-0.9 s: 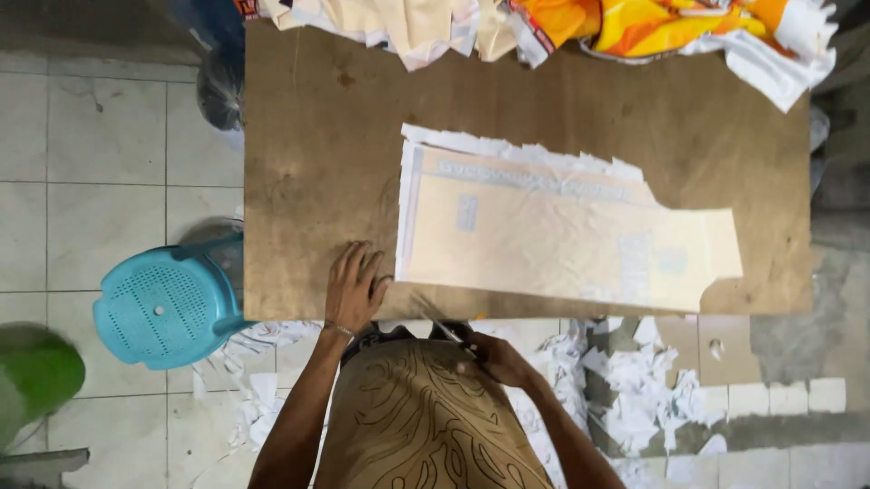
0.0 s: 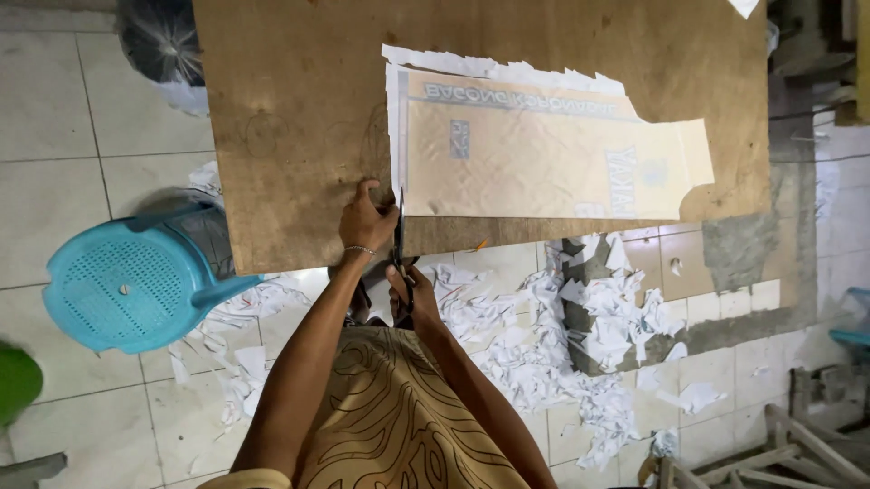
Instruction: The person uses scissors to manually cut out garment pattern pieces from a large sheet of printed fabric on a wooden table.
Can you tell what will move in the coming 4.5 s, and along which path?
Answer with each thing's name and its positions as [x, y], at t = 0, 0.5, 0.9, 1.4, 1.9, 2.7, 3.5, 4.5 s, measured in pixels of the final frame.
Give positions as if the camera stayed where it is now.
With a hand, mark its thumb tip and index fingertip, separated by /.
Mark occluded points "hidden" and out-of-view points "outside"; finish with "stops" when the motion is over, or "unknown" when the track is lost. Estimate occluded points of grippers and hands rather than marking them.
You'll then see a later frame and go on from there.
black-handled scissors: [400, 251] [404, 237] [404, 212] [408, 172] [409, 143] [430, 130] [638, 270] [675, 238]
cream printed fabric panel: [544, 153] [544, 153] [544, 153] [544, 153] [544, 153] [544, 153] [544, 153] [522, 173]
white fabric edge strip: [421, 58] [423, 57] [423, 61] [421, 60] [423, 60] [397, 201] [720, 165] hidden
left hand: [393, 210]/[378, 187] [393, 215]/[375, 191] [393, 218]/[375, 196] [388, 221]/[371, 199] [391, 219]/[373, 197] [350, 311]/[369, 314] [734, 244]/[736, 244] [482, 144]/[467, 152]
right hand: [386, 266]/[389, 275] [397, 244]/[394, 263] [401, 216]/[395, 241] [408, 180]/[400, 208] [399, 148]/[402, 176] [424, 123]/[421, 145] [641, 255]/[626, 265] [659, 252]/[655, 259]

